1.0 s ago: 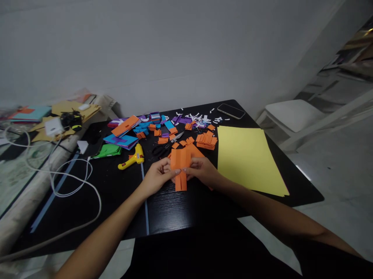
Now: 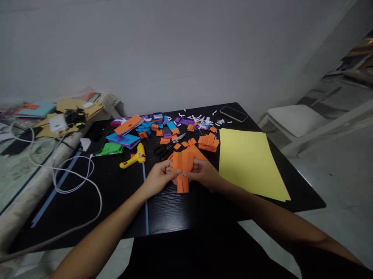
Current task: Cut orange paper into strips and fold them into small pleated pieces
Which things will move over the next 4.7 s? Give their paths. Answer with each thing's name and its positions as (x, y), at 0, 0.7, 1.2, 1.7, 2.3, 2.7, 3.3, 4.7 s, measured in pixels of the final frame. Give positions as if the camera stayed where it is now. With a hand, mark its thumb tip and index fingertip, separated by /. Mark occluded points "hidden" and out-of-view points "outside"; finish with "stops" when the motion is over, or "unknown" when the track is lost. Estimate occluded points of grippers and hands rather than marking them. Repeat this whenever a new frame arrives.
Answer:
right hand: (182, 176)/(179, 165) (182, 174)/(181, 168) (182, 171)/(186, 172) (182, 171)/(186, 171) (182, 174)/(181, 168) stops

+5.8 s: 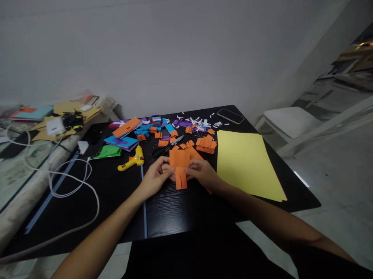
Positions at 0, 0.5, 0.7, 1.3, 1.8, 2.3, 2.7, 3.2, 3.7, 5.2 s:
folded orange paper piece: (180, 167) (180, 167) (180, 166) (180, 163) (180, 169) (178, 174) (177, 174) (178, 174) stops
left hand: (177, 169)/(174, 164) (178, 169)/(174, 164) (178, 169)/(174, 163) (176, 166)/(175, 161) (171, 163)/(169, 154) (175, 168)/(176, 167) (174, 168)/(175, 169) (174, 172)/(177, 171) (177, 169)/(179, 171) (176, 169)/(176, 172)
right hand: (182, 171)/(185, 170) (181, 172)/(182, 166) (183, 166)/(184, 163) (181, 168)/(184, 161) (181, 173)/(184, 166) (182, 171)/(182, 168) (185, 168)/(182, 167) (181, 170)/(182, 168) (181, 172)/(182, 169) (183, 169)/(184, 166)

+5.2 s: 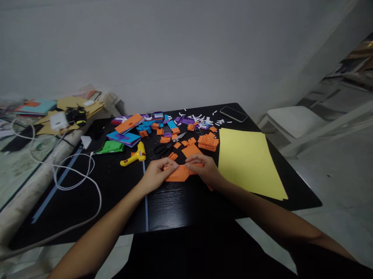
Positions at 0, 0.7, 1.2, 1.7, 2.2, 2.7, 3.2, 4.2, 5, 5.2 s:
folded orange paper piece: (180, 173) (180, 168) (180, 171) (180, 174) (180, 175) (179, 177) (179, 178) (178, 173) (184, 163) (184, 163)
left hand: (178, 165)/(178, 169) (173, 160)/(172, 164) (178, 169)/(178, 169) (181, 172)/(181, 172) (182, 173)/(181, 175) (183, 174)/(181, 176) (182, 172)/(180, 177) (176, 163)/(175, 159) (183, 172)/(179, 165) (183, 172)/(178, 167)
right hand: (185, 166)/(186, 163) (185, 164)/(186, 159) (182, 170)/(184, 164) (183, 169)/(184, 166) (182, 171)/(182, 168) (180, 172)/(180, 172) (181, 171)/(181, 170) (181, 174)/(180, 168) (185, 167)/(187, 157) (185, 167)/(187, 156)

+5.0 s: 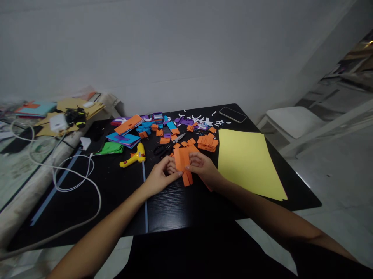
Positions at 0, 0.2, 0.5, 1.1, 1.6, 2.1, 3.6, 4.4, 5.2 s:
folded orange paper piece: (184, 164) (184, 163) (186, 165) (183, 169) (179, 172) (178, 171) (180, 172) (183, 165) (184, 169)
left hand: (183, 173)/(179, 166) (183, 173)/(178, 168) (180, 169)/(178, 166) (180, 169)/(180, 165) (177, 169)/(178, 168) (177, 169)/(179, 165) (178, 169)/(178, 172) (176, 166)/(175, 169) (181, 171)/(179, 174)
right hand: (184, 168)/(187, 158) (185, 168)/(187, 157) (183, 173)/(183, 160) (183, 168)/(185, 164) (183, 170)/(181, 168) (181, 171)/(181, 170) (181, 169)/(182, 171) (182, 170)/(183, 164) (182, 171)/(181, 162)

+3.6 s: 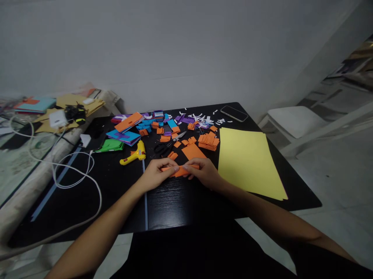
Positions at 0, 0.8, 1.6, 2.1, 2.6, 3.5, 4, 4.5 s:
folded orange paper piece: (180, 170) (183, 163) (184, 168) (184, 168) (184, 168) (182, 174) stops
right hand: (182, 167)/(182, 170) (182, 168)/(183, 162) (182, 170)/(181, 160) (181, 170)/(182, 161) (182, 169)/(182, 162) (184, 168)/(183, 166) (182, 170)/(184, 164) (182, 169)/(185, 163)

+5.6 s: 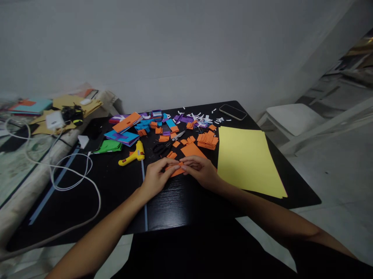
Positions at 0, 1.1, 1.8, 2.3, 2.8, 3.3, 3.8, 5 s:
right hand: (181, 168)/(179, 161) (181, 168)/(181, 164) (182, 167)/(182, 162) (180, 167)/(185, 171) (180, 169)/(184, 168) (183, 165)/(182, 162) stops

